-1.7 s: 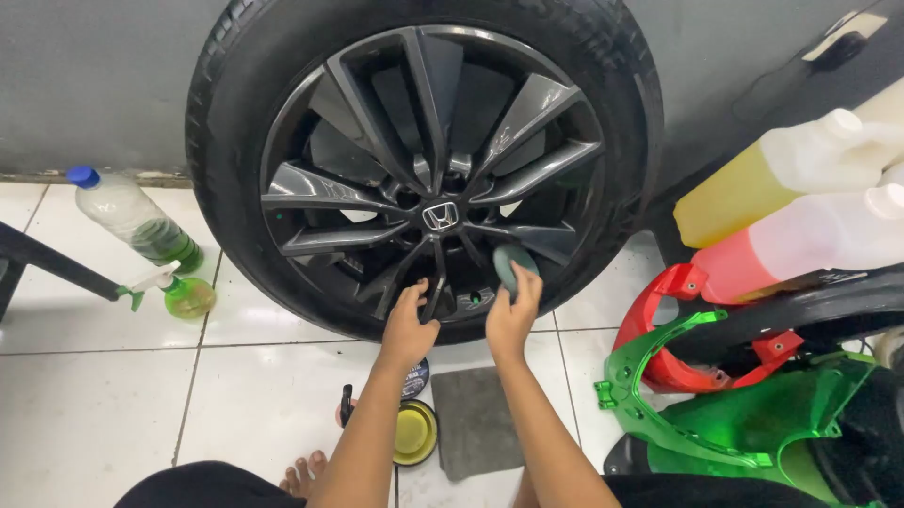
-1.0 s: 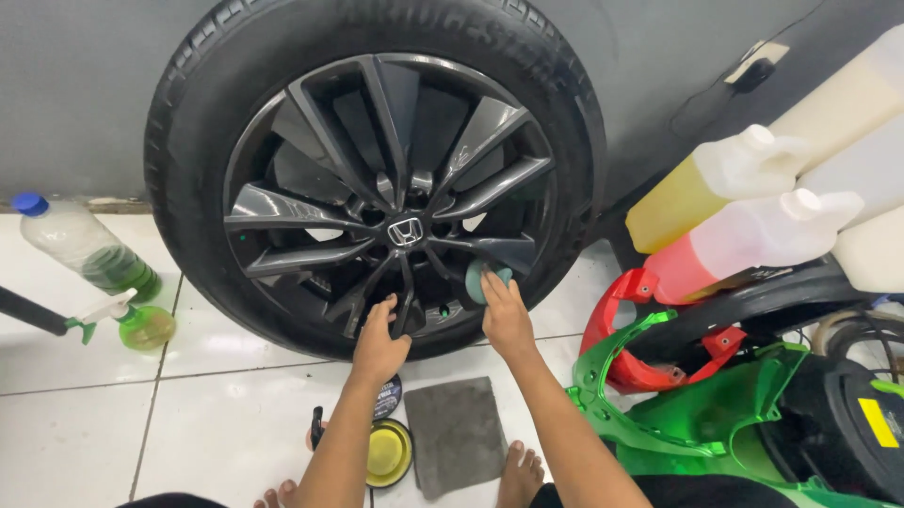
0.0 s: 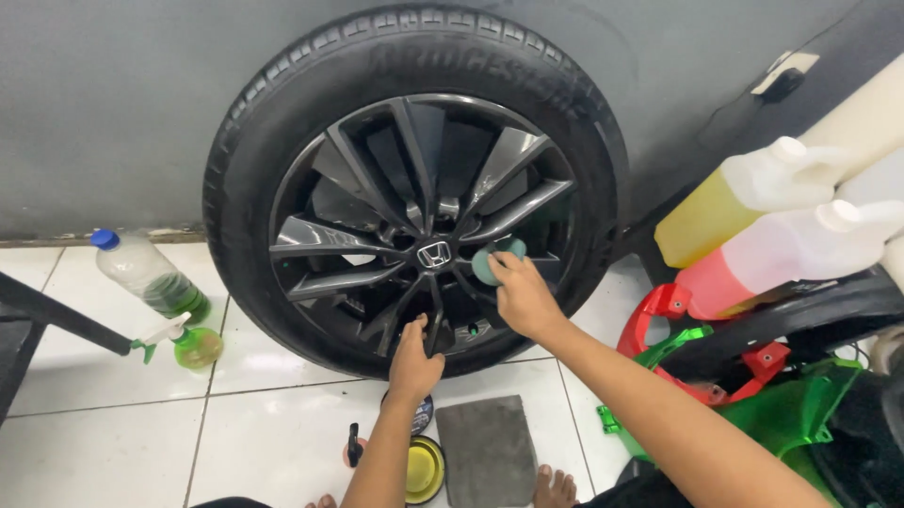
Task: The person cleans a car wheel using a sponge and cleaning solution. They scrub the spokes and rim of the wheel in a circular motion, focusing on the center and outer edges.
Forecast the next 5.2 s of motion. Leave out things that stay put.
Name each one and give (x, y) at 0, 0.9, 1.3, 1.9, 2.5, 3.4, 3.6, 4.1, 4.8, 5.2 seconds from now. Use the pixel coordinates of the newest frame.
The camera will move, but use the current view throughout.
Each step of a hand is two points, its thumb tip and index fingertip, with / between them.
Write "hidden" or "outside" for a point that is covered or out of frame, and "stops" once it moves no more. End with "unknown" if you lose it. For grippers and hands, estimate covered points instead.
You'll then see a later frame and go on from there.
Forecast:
round green sponge pad: (496, 262) (493, 268) (533, 265) (511, 268) (505, 276) (511, 289) (534, 298) (500, 287) (528, 296) (539, 299)
right hand: (505, 286)/(488, 259) (501, 297)/(489, 266) (523, 291)/(530, 260) (500, 296)/(502, 265) (490, 301)/(498, 266) (504, 286)/(512, 283) (530, 295)/(542, 300) (495, 280)/(507, 279) (530, 295)/(544, 301) (542, 299)/(554, 297)

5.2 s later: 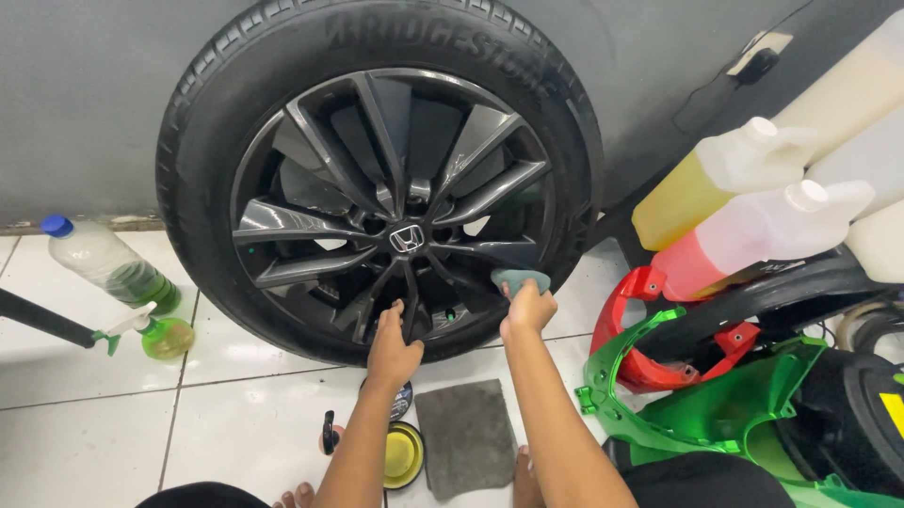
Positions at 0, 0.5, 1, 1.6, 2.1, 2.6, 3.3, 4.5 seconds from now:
round green sponge pad: (520, 282) (508, 244) (526, 228) (540, 224) (557, 217) (536, 209) (505, 189) (503, 205)
right hand: (523, 283)/(535, 281) (511, 274)/(506, 236) (542, 240)/(531, 235) (554, 234)/(544, 226) (576, 233)/(557, 220) (557, 236)/(529, 207) (513, 221)/(500, 187) (511, 240)/(506, 204)

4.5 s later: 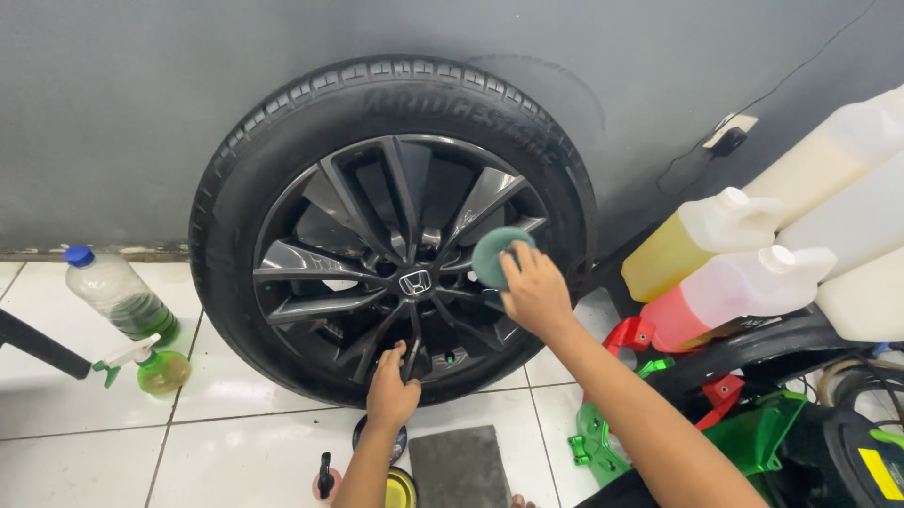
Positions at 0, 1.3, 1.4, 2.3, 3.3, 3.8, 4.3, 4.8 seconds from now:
round green sponge pad: (501, 257) (504, 260) (525, 251) (505, 239) (461, 251) (468, 226) (475, 197) (482, 215)
right hand: (508, 289)/(504, 256) (514, 279)/(516, 268) (530, 270)/(536, 260) (523, 260)/(502, 228) (480, 266)/(452, 251) (496, 248)/(459, 223) (489, 216)/(468, 188) (492, 246)/(477, 207)

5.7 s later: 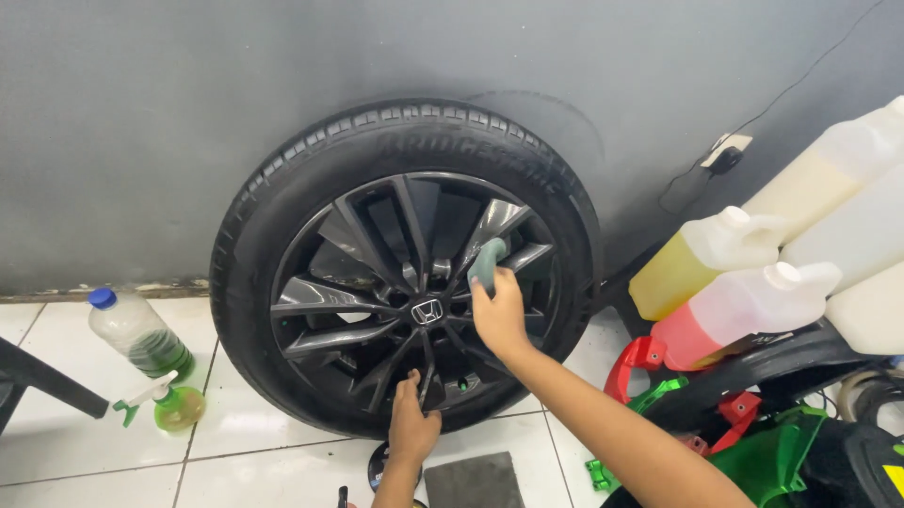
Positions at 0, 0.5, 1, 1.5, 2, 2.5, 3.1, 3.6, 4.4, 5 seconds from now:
round green sponge pad: (486, 265) (524, 235) (519, 240) (497, 259) (503, 252) (473, 278) (459, 257) (449, 263) (482, 232) (497, 218)
left hand: (430, 410)/(414, 371) (431, 411)/(413, 371) (431, 411)/(415, 370) (432, 412)/(413, 372) (432, 413)/(413, 371) (434, 412)/(413, 370) (436, 412)/(416, 372) (438, 416)/(416, 372) (436, 417)/(416, 372) (405, 352)/(398, 340)
right hand: (477, 278)/(472, 272) (519, 248)/(527, 267) (511, 250)/(508, 266) (490, 278)/(484, 271) (493, 268)/(495, 251) (465, 298)/(473, 309) (476, 272)/(453, 253) (464, 280)/(440, 259) (495, 254)/(474, 228) (495, 225)/(481, 232)

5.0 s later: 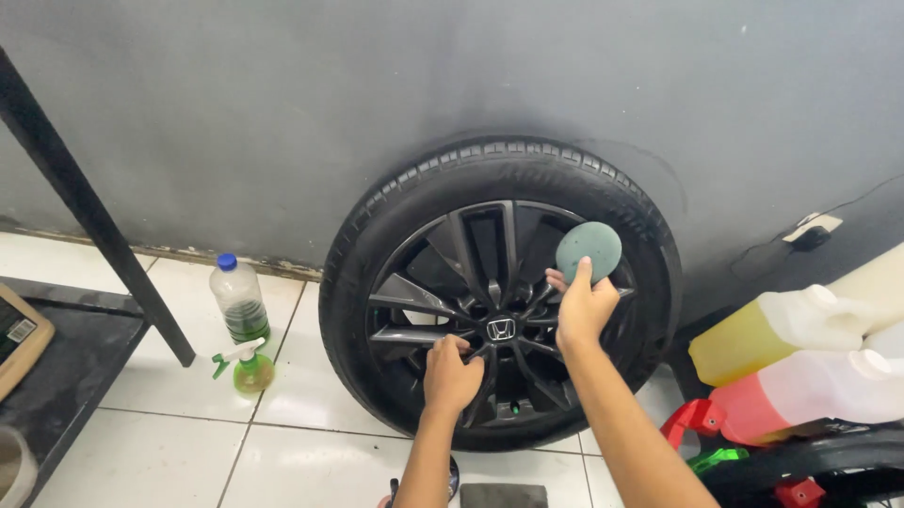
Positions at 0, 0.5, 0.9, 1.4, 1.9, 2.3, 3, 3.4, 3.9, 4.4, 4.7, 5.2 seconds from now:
round green sponge pad: (588, 253) (540, 232) (536, 216) (563, 247) (560, 257) (587, 231) (534, 229) (482, 230) (452, 240) (471, 293) (462, 250) (464, 254)
left hand: (477, 361)/(469, 349) (475, 383)/(462, 354) (473, 382)/(461, 354) (472, 383)/(462, 354) (474, 382)/(463, 353) (474, 383)/(463, 354) (475, 387)/(463, 355) (480, 389)/(464, 355) (488, 386)/(464, 355) (496, 380)/(464, 355) (489, 387)/(463, 354) (490, 388)/(464, 355)
right hand: (586, 258)/(568, 262) (539, 264)/(546, 224) (535, 252)/(543, 206) (561, 254)/(560, 254) (563, 265)/(561, 267) (588, 240)/(590, 241) (533, 267)/(543, 217) (491, 265)/(483, 220) (471, 266)/(452, 227) (484, 322)/(473, 281) (468, 280)/(469, 236) (474, 286)/(476, 240)

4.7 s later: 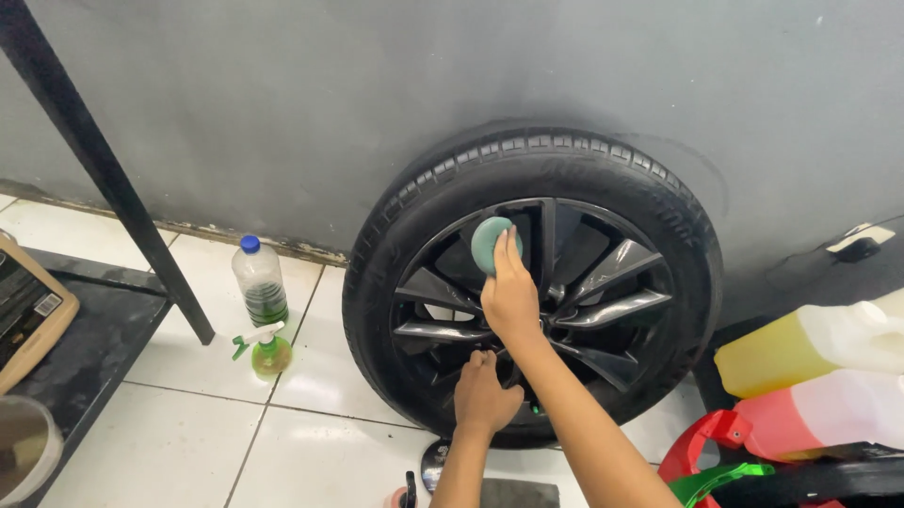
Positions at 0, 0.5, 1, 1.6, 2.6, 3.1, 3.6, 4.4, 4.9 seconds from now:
round green sponge pad: (494, 246) (496, 250) (502, 260) (508, 287) (540, 291) (535, 319) (486, 249) (449, 260) (442, 265)
right hand: (499, 277)/(503, 232) (504, 283)/(509, 236) (509, 291)/(516, 246) (520, 320)/(520, 272) (540, 316)/(533, 292) (544, 341)/(533, 336) (505, 271)/(474, 246) (451, 294)/(443, 251) (442, 292)/(447, 254)

